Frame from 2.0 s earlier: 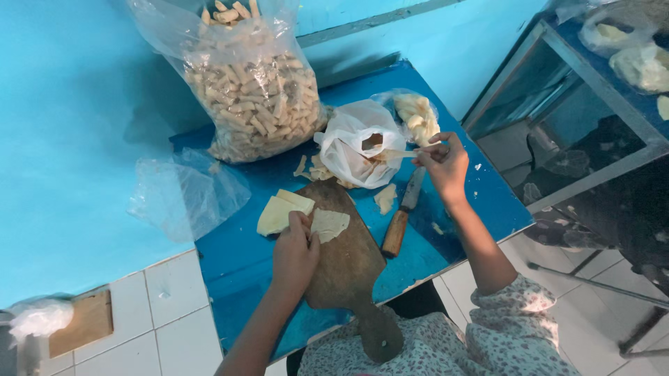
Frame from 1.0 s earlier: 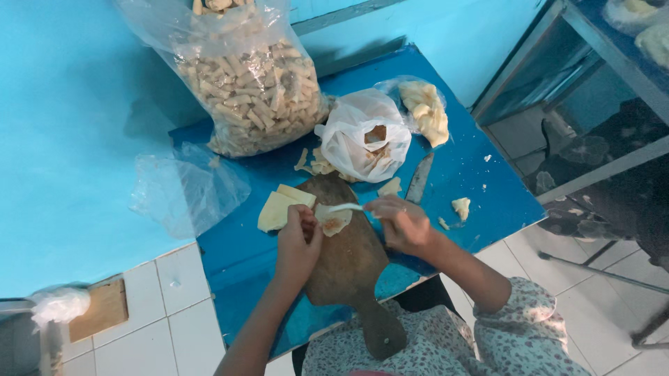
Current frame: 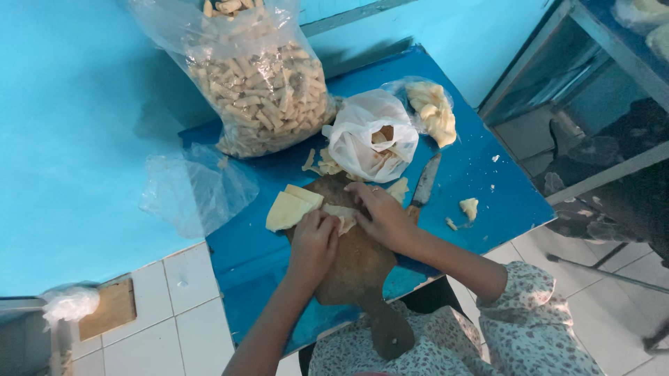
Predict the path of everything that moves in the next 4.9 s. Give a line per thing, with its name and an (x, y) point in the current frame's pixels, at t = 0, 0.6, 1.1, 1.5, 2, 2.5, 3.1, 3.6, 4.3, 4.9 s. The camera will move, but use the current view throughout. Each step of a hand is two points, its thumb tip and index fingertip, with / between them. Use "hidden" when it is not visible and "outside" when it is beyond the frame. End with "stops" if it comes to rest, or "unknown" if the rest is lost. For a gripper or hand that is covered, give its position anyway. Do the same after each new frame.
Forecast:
thin pastry wrapper: (341, 218) (339, 222) (335, 220) (334, 223) (335, 219) (339, 209) (337, 213) (339, 214) (333, 206) (330, 202)
left hand: (337, 230)/(335, 225) (338, 237)/(337, 230) (338, 237)/(336, 224) (340, 252)/(336, 234) (340, 240)/(337, 232) (336, 223)/(337, 216) (340, 229)/(338, 223) (336, 226)/(335, 219) (336, 223)/(334, 213) (328, 213)/(326, 201)
right hand: (357, 216)/(348, 190) (353, 222)/(346, 190) (347, 233)/(345, 199) (352, 239)/(337, 213) (351, 236)/(341, 222) (350, 219)/(339, 200) (354, 225)/(340, 211) (356, 222)/(338, 204) (351, 217)/(334, 201) (352, 218)/(336, 197)

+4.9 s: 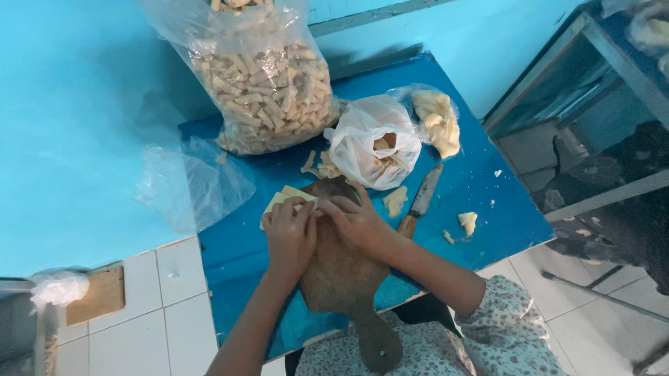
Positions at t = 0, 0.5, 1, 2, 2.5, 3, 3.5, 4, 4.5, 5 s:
stack of pale yellow pastry wrappers: (286, 202) (296, 202) (294, 206) (300, 213) (288, 216) (289, 221) (294, 221) (290, 210) stops
thin pastry wrapper: hidden hidden hidden hidden (344, 184) (328, 235) (318, 243) (331, 244) stops
left hand: (313, 217)/(312, 205) (277, 198)/(268, 184) (280, 204)/(267, 206) (294, 214)/(295, 213) (265, 213)/(273, 212) (263, 217)/(274, 219) (274, 217)/(282, 219) (316, 231)/(317, 229) (317, 230)/(312, 228) (289, 218)/(285, 210)
right hand: (336, 224)/(321, 201) (330, 197)/(318, 177) (265, 38)/outside (318, 210)/(321, 187) (360, 187)/(371, 169) (343, 244)/(328, 216) (326, 245)/(321, 226) (323, 242)/(334, 222) (331, 233)/(339, 211) (352, 208)/(360, 188)

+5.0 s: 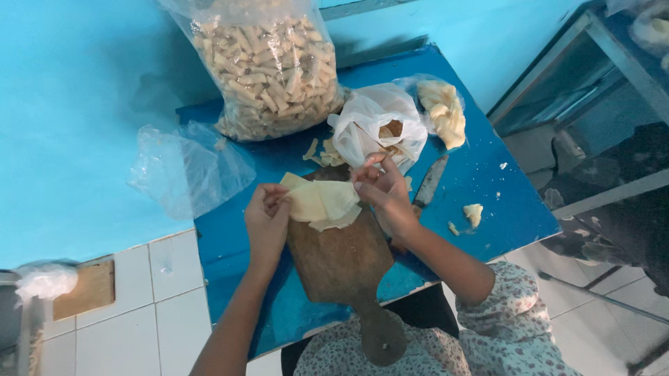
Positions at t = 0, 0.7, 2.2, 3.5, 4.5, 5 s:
thin pastry wrapper: (332, 198) (335, 203) (334, 210) stops
left hand: (288, 197)/(284, 190) (329, 207)/(322, 200) (325, 222)/(317, 209) (319, 207)/(313, 201) (292, 191)/(290, 177) (275, 173)/(279, 173)
right hand: (358, 187)/(367, 166) (337, 206)/(346, 172) (349, 204)/(342, 177) (335, 216)/(328, 172) (337, 211)/(340, 173) (331, 200)/(331, 167)

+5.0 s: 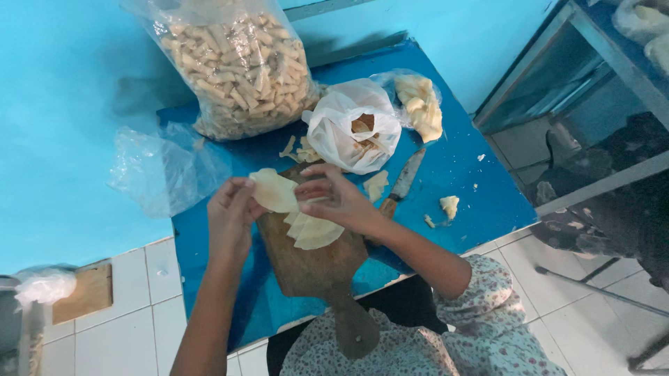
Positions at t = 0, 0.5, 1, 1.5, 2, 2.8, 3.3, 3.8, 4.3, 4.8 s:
thin pastry wrapper: (275, 192) (321, 240) (323, 248) stops
thin pastry wrapper: hidden hidden hidden hidden hidden (327, 252) (332, 260) (333, 269) stops
left hand: (249, 182)/(254, 181) (308, 244)/(297, 223) (286, 217)/(269, 208) (269, 201)/(266, 198) (275, 200)/(270, 194) (318, 250)/(304, 220) (321, 267)/(306, 237) (291, 235)/(282, 223) (283, 195)/(281, 191) (203, 158)/(211, 161)
right hand: (305, 208)/(306, 174) (325, 232)/(310, 191) (321, 232)/(312, 189) (312, 217)/(314, 191) (311, 213)/(313, 191) (332, 250)/(321, 208) (339, 264)/(334, 220) (344, 253)/(343, 209) (311, 210)/(296, 190) (310, 210)/(288, 187)

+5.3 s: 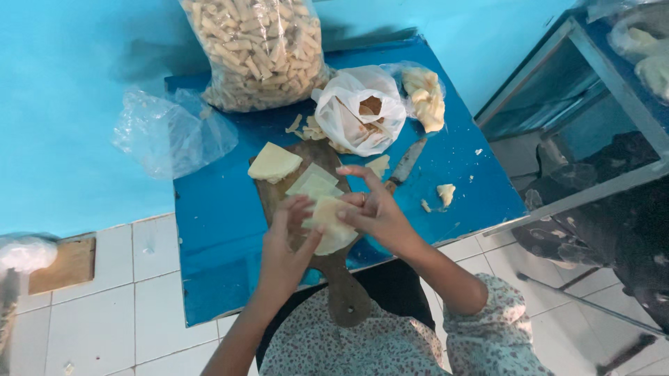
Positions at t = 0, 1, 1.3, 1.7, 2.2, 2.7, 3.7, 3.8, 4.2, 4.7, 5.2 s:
thin pastry wrapper: (331, 225) (334, 246) (334, 246) (334, 246) (334, 246) (334, 246) (334, 246) (334, 246) (334, 246) (334, 246) hidden
thin pastry wrapper: hidden hidden hidden hidden (224, 142) (324, 212) (336, 257) stops
left hand: (322, 227)/(309, 200) (290, 173)/(285, 165) (291, 159)/(291, 154) (288, 148)/(284, 144) (208, 120)/(214, 118) (311, 215)/(305, 194) (324, 276)/(306, 254) (318, 276)/(301, 255) (321, 272)/(311, 258) (329, 276)/(322, 265) (342, 287)/(336, 263)
right hand: (341, 215)/(341, 172) (337, 203)/(335, 171) (317, 175)/(300, 143) (314, 175)/(294, 146) (310, 178)/(293, 146) (339, 218)/(334, 179) (380, 239)/(380, 214) (427, 222)/(421, 199) (458, 226)/(447, 199) (457, 222)/(444, 200) (379, 257)/(355, 242)

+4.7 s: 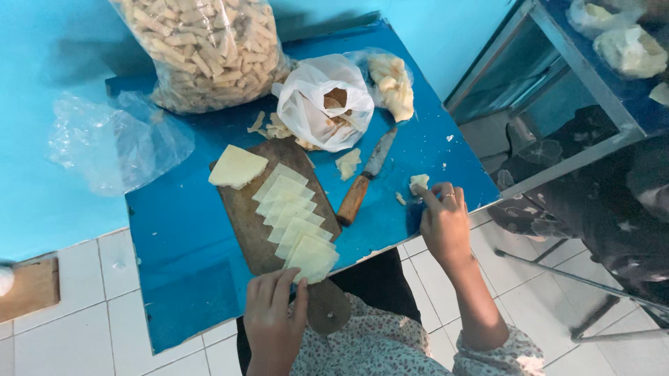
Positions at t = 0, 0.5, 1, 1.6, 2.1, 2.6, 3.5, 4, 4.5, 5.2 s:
left hand: (303, 282)/(295, 271) (319, 291)/(310, 267) (321, 290)/(307, 269) (321, 290)/(309, 268) (314, 274)/(295, 250) (309, 268)/(290, 244) (290, 253)/(280, 226) (291, 247)/(277, 221) (292, 239)/(271, 210) (290, 240)/(271, 211)
right hand: (432, 211)/(418, 190) (355, 256)/(327, 243) (342, 241)/(316, 224) (337, 242)/(303, 232) (331, 232)/(292, 222) (326, 225)/(293, 214) (323, 207)/(290, 200) (321, 201)/(283, 188) (314, 203)/(281, 186) (321, 181)/(290, 158)

